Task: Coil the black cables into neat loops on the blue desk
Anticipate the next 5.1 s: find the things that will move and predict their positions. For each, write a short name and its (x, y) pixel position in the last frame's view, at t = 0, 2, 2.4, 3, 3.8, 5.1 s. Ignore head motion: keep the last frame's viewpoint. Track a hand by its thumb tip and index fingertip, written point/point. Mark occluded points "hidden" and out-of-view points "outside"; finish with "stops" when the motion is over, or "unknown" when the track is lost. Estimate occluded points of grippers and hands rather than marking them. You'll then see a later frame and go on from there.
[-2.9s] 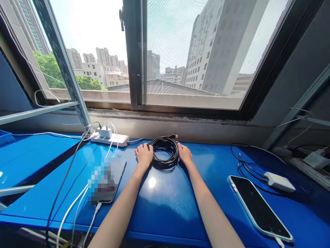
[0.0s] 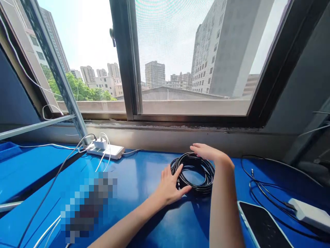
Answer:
left hand: (190, 187)/(181, 165) (204, 198)/(204, 190) (207, 195)/(203, 190) (205, 196)/(207, 186) (215, 204)/(211, 189) (138, 100)/(145, 114)
right hand: (189, 147)/(187, 147) (184, 117)/(187, 130) (193, 116)/(194, 128) (206, 113)/(216, 129) (253, 103)/(249, 131) (183, 120)/(182, 148)

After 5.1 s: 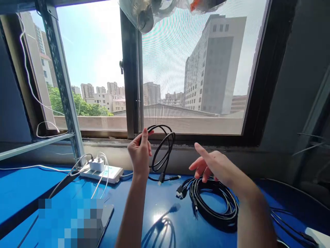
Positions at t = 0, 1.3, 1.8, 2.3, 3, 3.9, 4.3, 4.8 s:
black HDMI cable: (161, 149) (156, 142) (175, 157) (162, 145) (168, 159) (165, 168) (160, 161) (184, 164)
left hand: (149, 124)/(154, 136) (101, 129)/(117, 127) (170, 129)/(178, 133) (92, 135)/(110, 131) (105, 124)/(117, 136) (104, 126)/(112, 132) (91, 130)/(114, 135) (172, 145)/(180, 153)
right hand: (191, 143)/(192, 172) (191, 132)/(189, 126) (176, 137)/(171, 143) (217, 137)/(211, 138) (207, 140)/(201, 136) (210, 141)/(204, 143) (189, 139)/(187, 145) (189, 136)/(184, 127)

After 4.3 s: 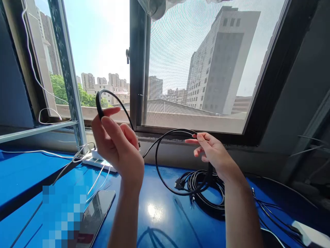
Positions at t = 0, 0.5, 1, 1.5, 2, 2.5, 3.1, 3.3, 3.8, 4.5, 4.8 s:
black HDMI cable: (166, 150) (189, 154) (185, 161) (177, 146) (195, 132) (171, 145) (189, 140) (187, 138) (191, 132) (184, 144) (187, 148)
left hand: (109, 110)/(126, 120) (182, 134)/(187, 143) (194, 149)/(193, 143) (158, 130)/(153, 142) (171, 129)/(172, 142) (153, 127)/(153, 142) (192, 145)/(194, 180) (193, 145)/(198, 164) (175, 138)/(171, 136) (168, 141)/(167, 138) (177, 128)/(176, 144)
right hand: (193, 133)/(191, 138) (198, 127)/(190, 120) (190, 134)/(188, 123) (181, 138)/(189, 125) (212, 121)/(208, 123) (178, 132)/(178, 125) (197, 126)/(200, 118) (195, 130)/(197, 124) (215, 127)/(212, 124) (195, 127)/(193, 122) (198, 126)/(197, 126)

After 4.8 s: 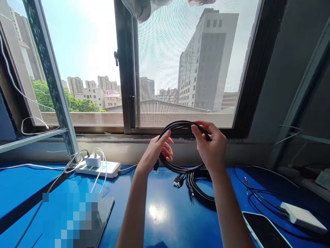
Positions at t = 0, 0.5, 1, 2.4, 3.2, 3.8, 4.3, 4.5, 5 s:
black HDMI cable: (182, 147) (177, 145) (169, 143) (152, 184) (155, 185) (155, 182) stops
left hand: (171, 127)/(172, 144) (169, 124)/(162, 143) (174, 126)/(158, 148) unknown
right hand: (191, 124)/(190, 124) (191, 124)/(191, 122) (185, 124)/(181, 134) (157, 171)/(157, 168) (163, 170)/(159, 167) (167, 185)/(169, 184) (166, 191)/(169, 189) (165, 193)/(168, 192) (164, 194)/(166, 192)

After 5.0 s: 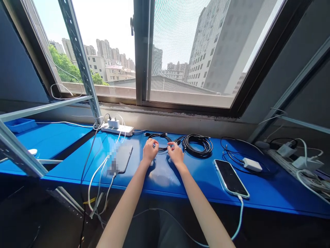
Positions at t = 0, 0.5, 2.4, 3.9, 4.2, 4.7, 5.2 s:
black HDMI cable: hidden hidden (198, 140) (188, 115) (195, 112) (187, 112) (170, 114)
left hand: (155, 144)/(159, 146) (160, 149)/(159, 151) (167, 144)/(166, 149) (167, 142)/(165, 145) (161, 134)/(161, 135) (166, 113)/(169, 121) (169, 97)/(172, 108)
right hand: (166, 145)/(167, 146) (165, 147)/(167, 147) (198, 131)/(197, 129) (194, 104)/(195, 98) (192, 101)/(193, 95) (188, 97)/(185, 94) (165, 118)/(164, 104)

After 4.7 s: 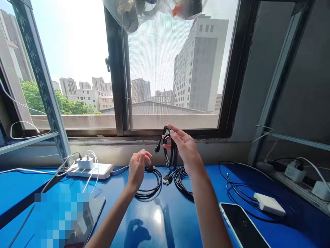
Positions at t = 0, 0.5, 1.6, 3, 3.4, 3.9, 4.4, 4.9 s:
black HDMI cable: (170, 147) (148, 153) (158, 148) (164, 141) (164, 142) (157, 148) (154, 153) (144, 153)
left hand: (145, 149)/(151, 159) (146, 130)/(153, 141) (162, 131)/(167, 137) (83, 115)/(95, 132) (87, 118)/(102, 127) (131, 124)/(142, 131) (143, 128)/(149, 132) (148, 136)/(140, 137)
right hand: (166, 130)/(165, 124) (141, 160)/(140, 140) (151, 141)/(156, 151) (190, 124)/(189, 125) (193, 124)/(189, 124) (173, 128)/(167, 126) (170, 129)/(165, 127) (160, 134)/(158, 134)

